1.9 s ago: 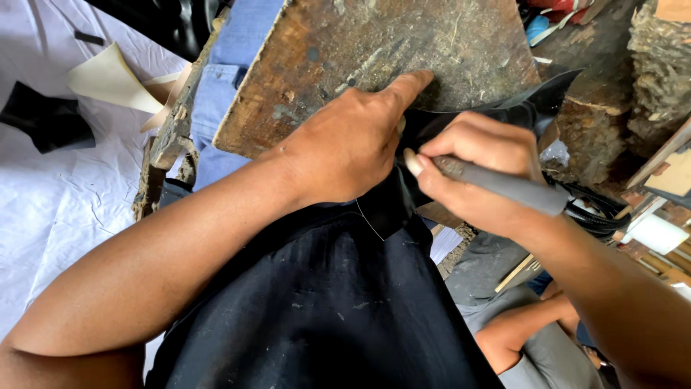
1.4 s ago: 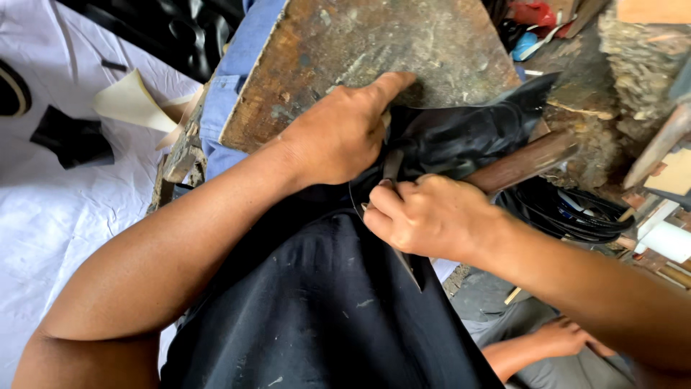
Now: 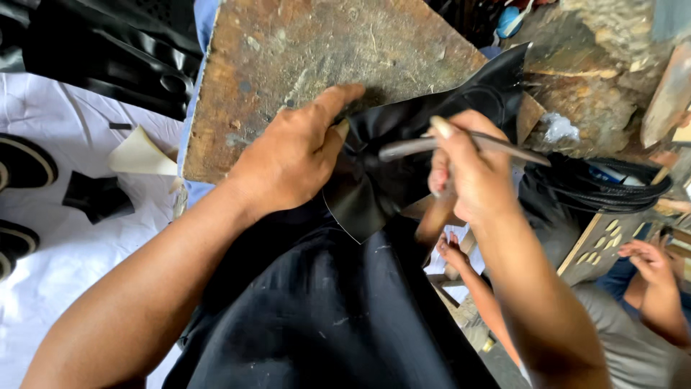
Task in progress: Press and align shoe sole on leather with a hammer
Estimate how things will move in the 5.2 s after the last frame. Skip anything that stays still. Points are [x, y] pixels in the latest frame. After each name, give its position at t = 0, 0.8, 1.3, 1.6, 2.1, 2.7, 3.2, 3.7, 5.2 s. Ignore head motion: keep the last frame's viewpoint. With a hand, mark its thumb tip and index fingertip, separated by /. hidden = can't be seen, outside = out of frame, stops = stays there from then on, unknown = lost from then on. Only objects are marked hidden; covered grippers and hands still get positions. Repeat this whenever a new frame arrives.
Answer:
black leather piece with shoe sole: [421, 132] [409, 138] [465, 141] [473, 149] [474, 139] [463, 134] [464, 131] [469, 164] [385, 175]
curved metal hammer with wooden handle: [456, 147] [453, 142] [512, 213] [475, 247] [462, 234] [461, 220] stops
left hand: [338, 130]/[366, 89] [337, 131]/[353, 95] [392, 150]/[388, 101] [420, 148]/[393, 131] [414, 134]/[388, 138] [419, 141]/[406, 106] [395, 129]/[369, 134] [403, 110]/[370, 129] [431, 101]/[397, 97]
right hand: [436, 125]/[438, 141] [379, 134]/[395, 145] [469, 205]/[466, 204] [446, 237]/[443, 239] [447, 249]/[446, 247] [467, 186]/[492, 169] [441, 173]/[453, 145] [480, 149]/[493, 116] [398, 204]/[418, 158]

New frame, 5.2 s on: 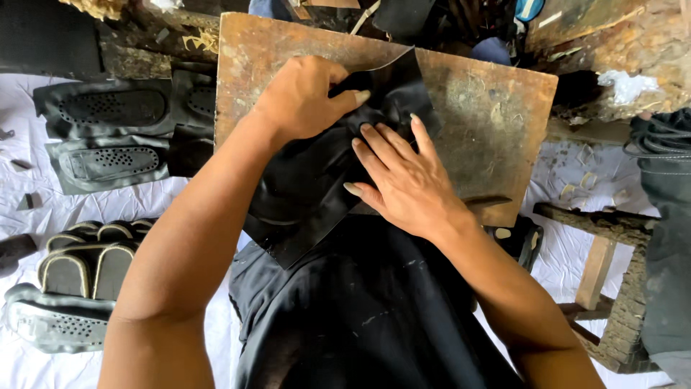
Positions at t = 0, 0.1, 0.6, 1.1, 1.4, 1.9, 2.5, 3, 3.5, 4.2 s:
black leather piece with shoe sole: [333, 162] [331, 162] [336, 186] [335, 175] [343, 177] [344, 191] [336, 172] [326, 169] [339, 158] [324, 178]
left hand: [361, 93]/[316, 97] [361, 93]/[326, 105] [354, 130]/[352, 140] [358, 115]/[345, 116] [374, 112]/[358, 118] [384, 124]/[382, 122] [357, 118]/[347, 117] [338, 117]/[349, 115] [335, 123]/[369, 93] [339, 129]/[375, 97]
right hand: [348, 184]/[356, 140] [349, 182]/[356, 139] [344, 184]/[355, 144] [347, 175]/[363, 135] [350, 177]/[370, 135] [351, 177]/[372, 146] [348, 175]/[365, 132] [347, 167]/[366, 123] [350, 160]/[367, 115] [341, 145]/[362, 121]

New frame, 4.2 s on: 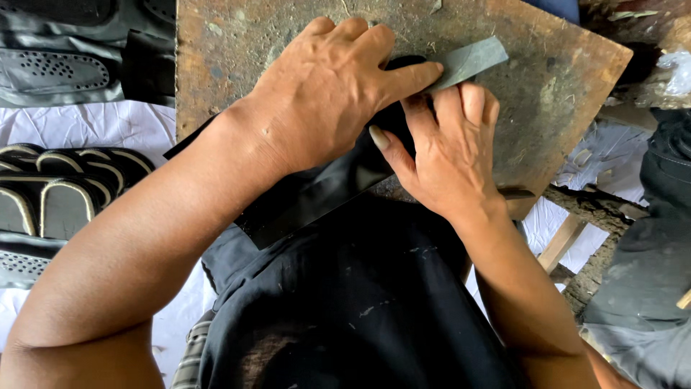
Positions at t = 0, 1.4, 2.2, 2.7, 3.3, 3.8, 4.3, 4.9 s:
black leather piece with shoe sole: [345, 168] [353, 158] [349, 155] [348, 147] [343, 147] [337, 148] stops
left hand: [374, 102]/[437, 65] [355, 98]/[428, 46] [346, 89]/[419, 36] [353, 91]/[415, 31] [347, 89]/[400, 52] [353, 94]/[392, 67] [352, 95]/[391, 69] [355, 97]/[379, 82]
right hand: [375, 127]/[407, 93] [386, 126]/[406, 92] [384, 119]/[404, 94] [383, 117]/[405, 92] [383, 124]/[394, 96] [387, 127]/[387, 96] [390, 130]/[388, 104] [400, 141]/[376, 109]

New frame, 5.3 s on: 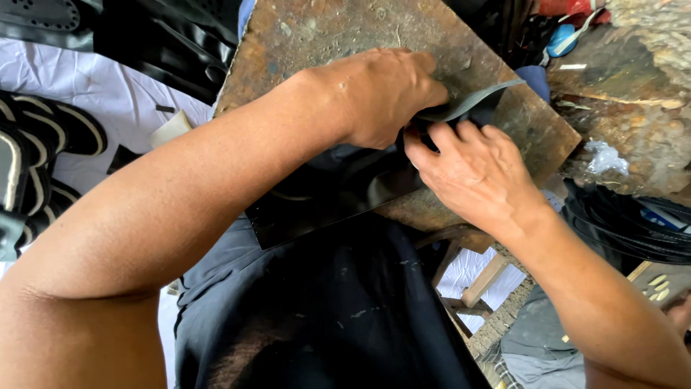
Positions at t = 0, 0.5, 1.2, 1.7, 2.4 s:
black leather piece with shoe sole: [365, 159] [365, 158] [374, 155] [500, 124] [461, 151]
curved metal hammer with wooden handle: [461, 232] [461, 232] [461, 232] [461, 232] [581, 307]
left hand: [400, 117]/[416, 107] [397, 115]/[418, 105] [405, 123]/[430, 110] [524, 64]/[544, 50] [411, 155]/[395, 166]
right hand: [431, 155]/[410, 133] [434, 157]/[413, 134] [434, 166]/[412, 128] [501, 259]/[500, 245] [525, 305]/[528, 297]

